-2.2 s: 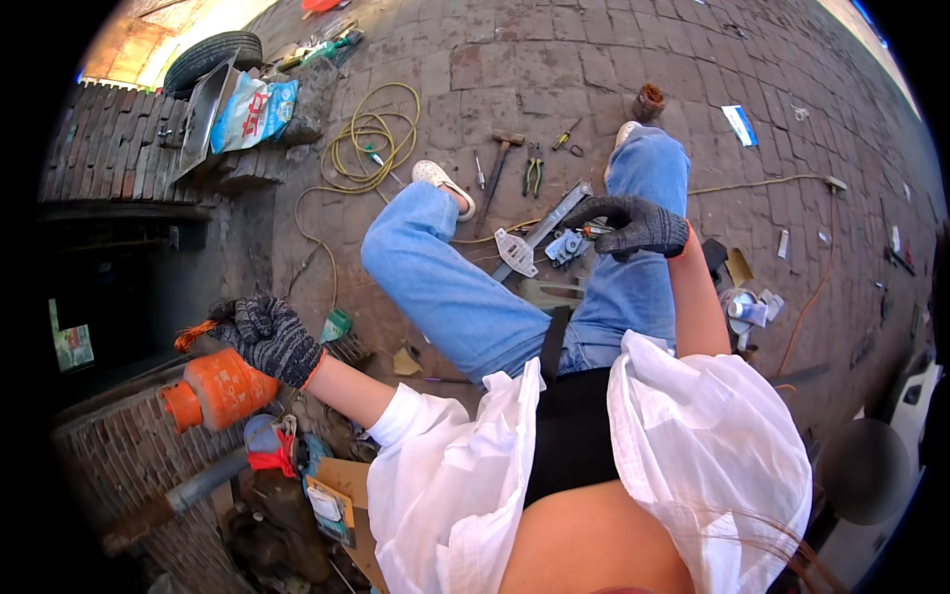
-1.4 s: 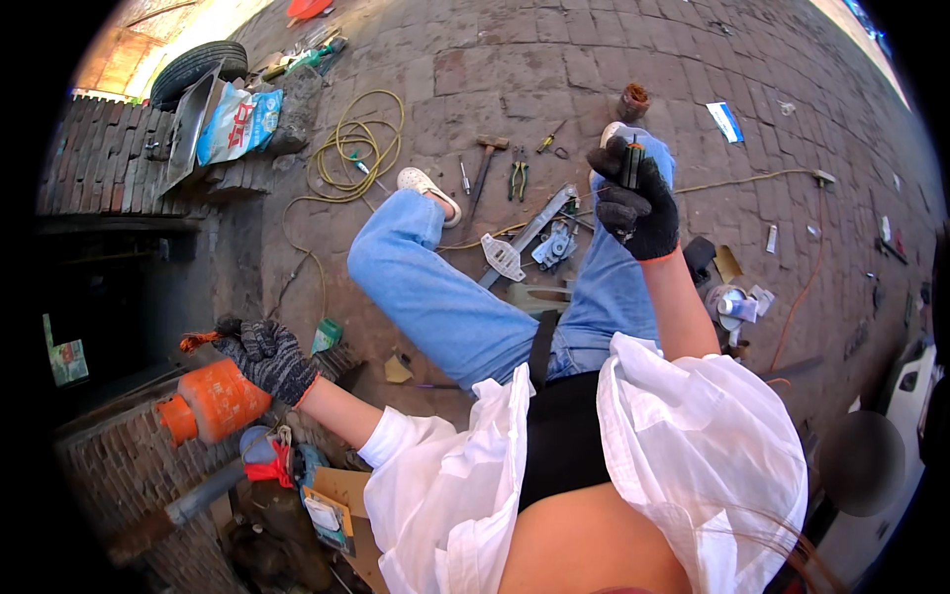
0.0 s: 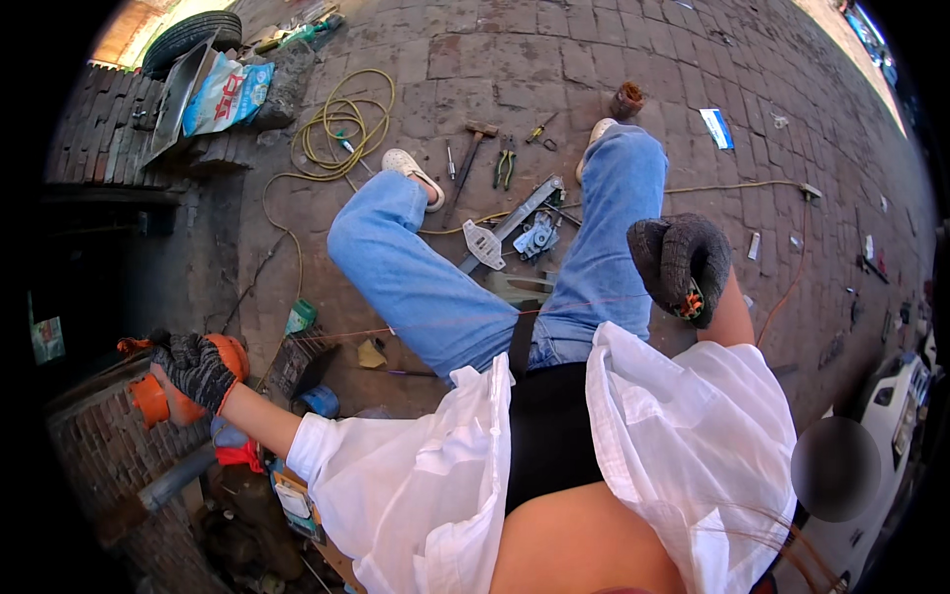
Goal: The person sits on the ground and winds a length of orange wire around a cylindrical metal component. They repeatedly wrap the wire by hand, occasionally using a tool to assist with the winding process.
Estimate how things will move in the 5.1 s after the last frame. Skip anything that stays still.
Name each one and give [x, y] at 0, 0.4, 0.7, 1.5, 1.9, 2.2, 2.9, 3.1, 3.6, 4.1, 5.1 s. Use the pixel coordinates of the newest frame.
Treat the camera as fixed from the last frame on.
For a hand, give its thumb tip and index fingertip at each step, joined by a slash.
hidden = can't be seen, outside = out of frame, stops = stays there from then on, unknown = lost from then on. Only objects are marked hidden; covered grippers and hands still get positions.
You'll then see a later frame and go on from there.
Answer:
copper wire bundle: [135, 345] [151, 324] [139, 317] [139, 359] [142, 391] [145, 276] [305, 162] [353, 153] [362, 158] [368, 163] [349, 161]
cylindrical metal motor armature: [690, 300] [646, 208] [607, 280] [648, 200] [545, 163] [521, 182] [557, 146] stops
left hand: [167, 354]/[161, 344] [178, 325]/[175, 311] [159, 319]/[163, 314] [156, 357]/[156, 349] [158, 387]/[155, 376] [168, 288]/[174, 267] [305, 176]/[339, 143] [350, 180]/[382, 160] [360, 188]/[388, 175] [362, 189]/[391, 173] [345, 195]/[371, 175]
right hand: [696, 306]/[652, 282] [664, 193]/[606, 183] [616, 305]/[572, 264] [677, 228]/[638, 204] [541, 183]/[539, 164] [516, 177]/[519, 177] [572, 98]/[544, 97] [514, 141]/[514, 135] [390, 366]/[363, 334] [392, 374]/[357, 336] [377, 388]/[327, 338]

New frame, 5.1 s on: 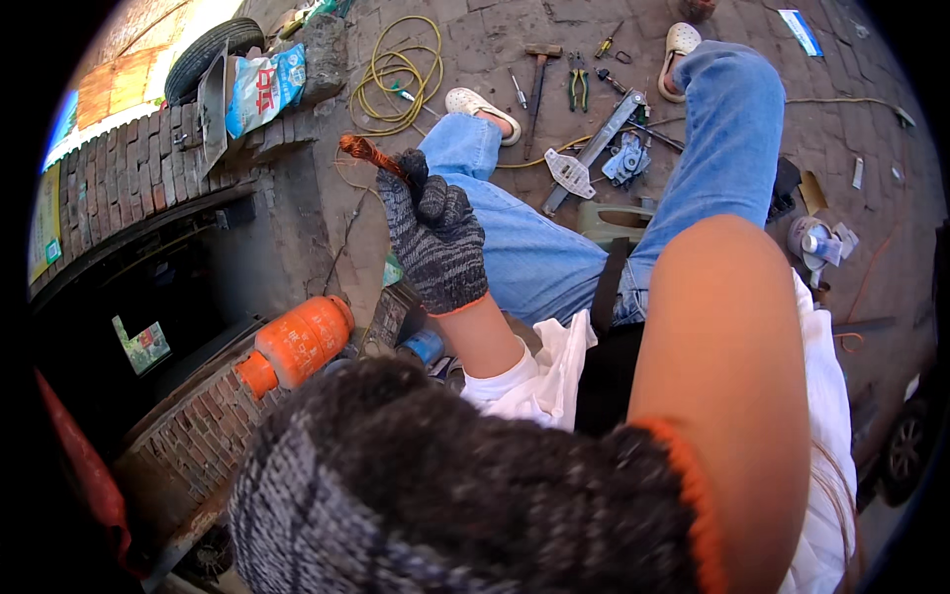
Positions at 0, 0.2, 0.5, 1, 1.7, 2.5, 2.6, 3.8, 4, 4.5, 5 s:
copper wire bundle: [370, 153] [393, 149] [420, 121] [550, 162] [537, 162] [555, 116] [541, 127] [535, 159] [570, 175] [570, 177] [588, 211]
left hand: [377, 188]/[399, 159] [402, 178]/[418, 159] [418, 162]/[424, 144] [515, 179]/[501, 159] [502, 177]/[489, 163] [524, 175]/[477, 140] [520, 174]/[489, 145] [507, 167]/[499, 160] [531, 177]/[530, 165] [536, 174]/[538, 167] [561, 197]/[562, 193]
right hand: [401, 429]/[352, 384] [429, 192]/[413, 141] [499, 203]/[491, 166] [558, 116]/[549, 98] [558, 153]/[537, 125] [580, 115]/[570, 105] [565, 125]/[556, 117] [556, 198]/[553, 183] [565, 157]/[561, 145] [583, 175]/[581, 159] [583, 200]/[576, 187]

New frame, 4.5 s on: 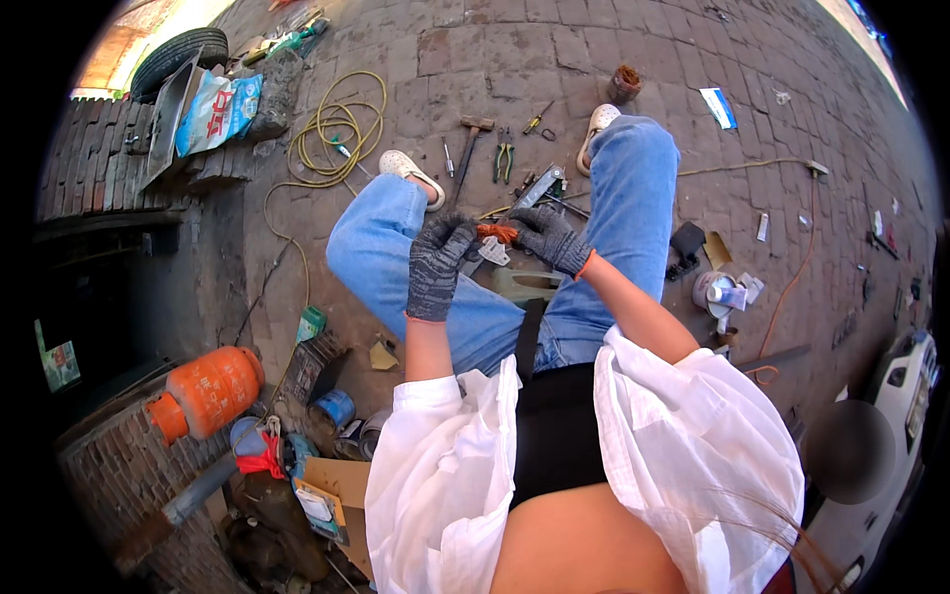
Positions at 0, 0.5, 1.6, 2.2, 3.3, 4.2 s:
copper wire bundle: [496, 233] [509, 265] [471, 212] [496, 239] [474, 242] [487, 201]
left hand: [466, 228]/[469, 222] [486, 252]/[487, 248] [450, 220]/[448, 214] [465, 230]/[469, 224] [446, 226]/[444, 217] [449, 203]/[447, 194]
right hand: [508, 231]/[506, 218] [505, 256]/[499, 244] [495, 266]/[491, 252] [506, 227]/[502, 213] [514, 186]/[511, 173] [500, 254]/[497, 241]

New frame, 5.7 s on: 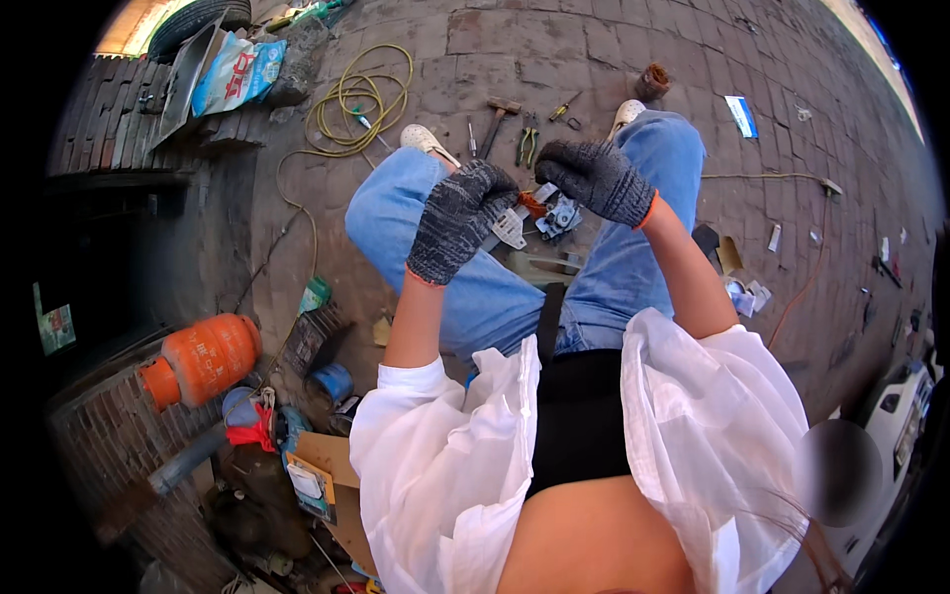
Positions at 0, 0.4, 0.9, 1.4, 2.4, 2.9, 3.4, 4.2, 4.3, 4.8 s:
copper wire bundle: [530, 202] [528, 229] [526, 202] [519, 170] [536, 172] [551, 179] [541, 200] [531, 215] [508, 159] [540, 211]
left hand: [505, 194]/[505, 181] [505, 209]/[506, 195] [487, 190]/[487, 176] [483, 170]/[477, 153] [483, 171]/[495, 170] [449, 156]/[466, 132] [511, 199]/[513, 177] [504, 211]/[510, 191] [479, 174]/[483, 158] [515, 212]/[520, 188]
right hand: [546, 173]/[541, 164] [558, 155]/[546, 148] [559, 151]/[556, 141] [538, 222]/[532, 207] [545, 179]/[535, 201] [568, 187]/[557, 195] [581, 171]/[570, 166] [555, 167]/[547, 160] [536, 206]/[535, 193] [546, 179]/[535, 160]

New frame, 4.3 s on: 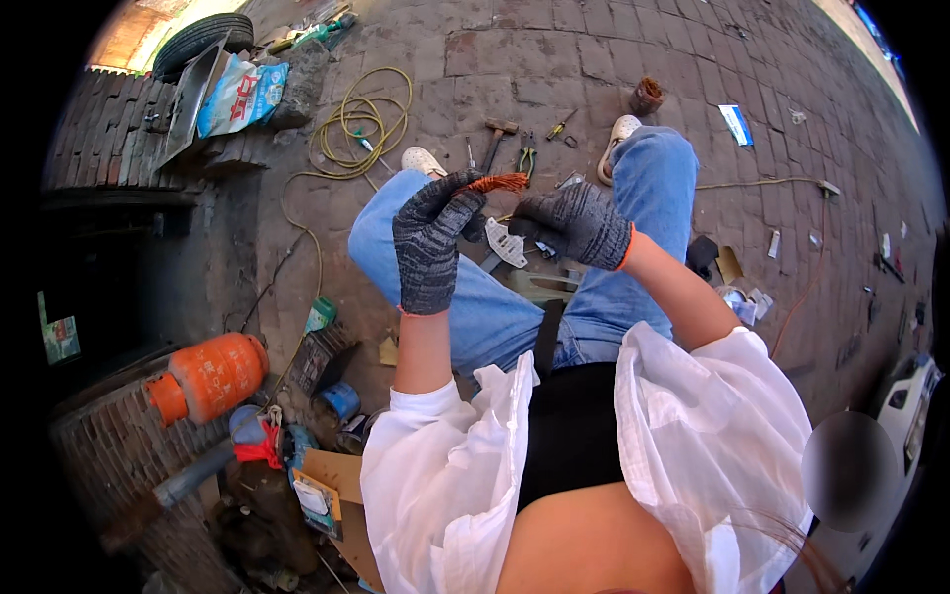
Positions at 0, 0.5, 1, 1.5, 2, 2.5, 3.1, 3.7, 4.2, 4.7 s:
copper wire bundle: [499, 183] [531, 232] [501, 196] [518, 229] [500, 208] [522, 233] [517, 215] [502, 194] [501, 209] [520, 201]
left hand: [471, 198]/[475, 183] [508, 234]/[511, 211] [484, 217]/[484, 200] [490, 233]/[492, 212] [475, 222]/[475, 203] [496, 241]/[497, 218] [493, 221]/[495, 201] [483, 204]/[480, 189] [486, 219]/[482, 204] [505, 212]/[508, 195]
right hand: [528, 227]/[526, 214] [536, 200]/[525, 182] [517, 254]/[510, 232] [539, 211]/[529, 190] [533, 270]/[524, 250] [542, 189]/[532, 177] [541, 209]/[536, 190] [527, 256]/[526, 239] [525, 208]/[518, 179] [540, 199]/[518, 198]

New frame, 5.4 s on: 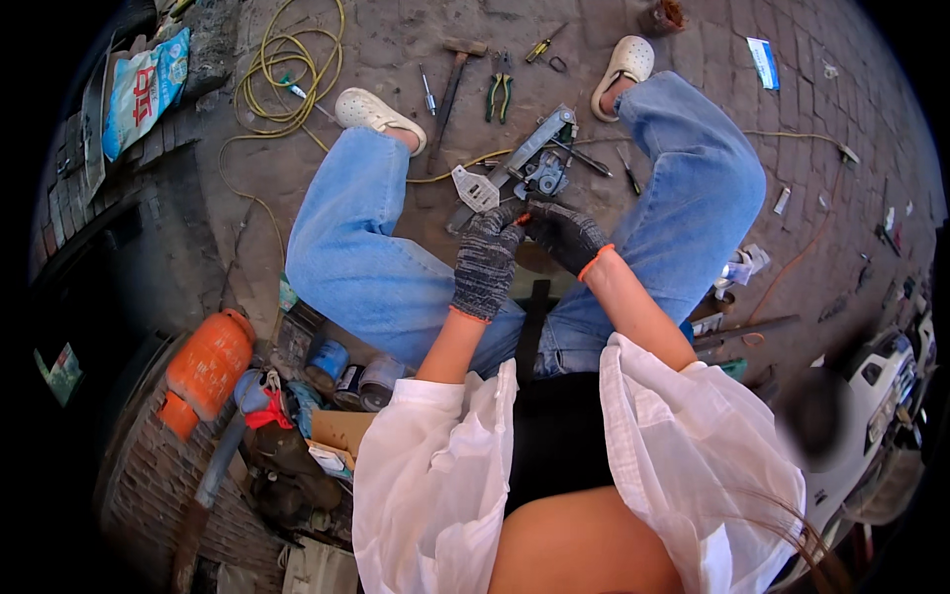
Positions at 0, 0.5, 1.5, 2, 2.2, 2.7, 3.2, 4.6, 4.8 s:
copper wire bundle: [521, 218] [498, 206] [445, 188] [407, 225] [401, 282] [455, 451] [483, 472] [471, 493] [482, 490]
cylindrical metal motor armature: hidden hidden [522, 187] [492, 150] [508, 211] [558, 426] [555, 445] [526, 459] [520, 452]
left hand: [513, 236]/[520, 222] [509, 215]/[496, 199] [462, 189]/[465, 183] [432, 230]/[446, 217] [435, 292]/[444, 265] [524, 446]/[504, 416] [543, 459]/[520, 455] [520, 483]/[489, 487] [519, 474]/[494, 488]
right hand: [531, 210]/[525, 195] [521, 181]/[532, 173] [515, 190]/[525, 189] [518, 188]/[487, 188] [516, 317]/[490, 259] [533, 484]/[557, 444] [526, 499]/[565, 455] [511, 457]/[548, 461] [518, 451]/[547, 451]

